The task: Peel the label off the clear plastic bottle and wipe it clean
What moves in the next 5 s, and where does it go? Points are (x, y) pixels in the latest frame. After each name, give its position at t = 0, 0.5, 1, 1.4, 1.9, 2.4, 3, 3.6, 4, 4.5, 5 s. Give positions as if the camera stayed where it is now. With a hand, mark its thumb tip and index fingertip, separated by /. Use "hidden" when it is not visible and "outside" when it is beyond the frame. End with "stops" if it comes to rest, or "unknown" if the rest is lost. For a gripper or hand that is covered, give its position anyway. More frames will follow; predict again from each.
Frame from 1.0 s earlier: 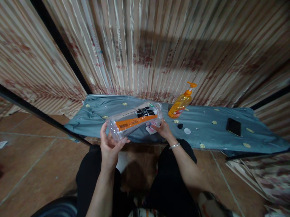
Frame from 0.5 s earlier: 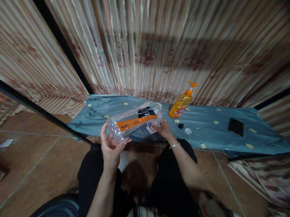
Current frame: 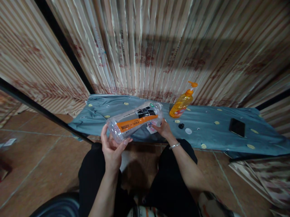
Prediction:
left hand: (128, 139)/(108, 123) (124, 137)/(109, 124) (120, 134)/(111, 123) (121, 133)/(111, 123) (124, 135)/(110, 121) (122, 136)/(108, 121) (126, 140)/(108, 124) (129, 145)/(106, 129) stops

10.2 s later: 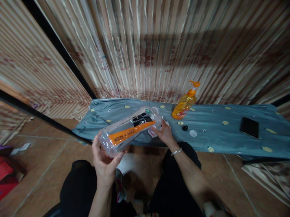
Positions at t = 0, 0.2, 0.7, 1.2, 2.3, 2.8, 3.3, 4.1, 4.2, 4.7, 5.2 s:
right hand: (152, 127)/(156, 121) (152, 127)/(156, 121) (152, 127)/(156, 121) (152, 127)/(157, 121) (152, 127)/(156, 121) (152, 127)/(156, 121) (152, 127)/(156, 121) (151, 128)/(161, 115) (151, 127)/(161, 115) (152, 126)/(161, 114) (153, 126)/(162, 113)

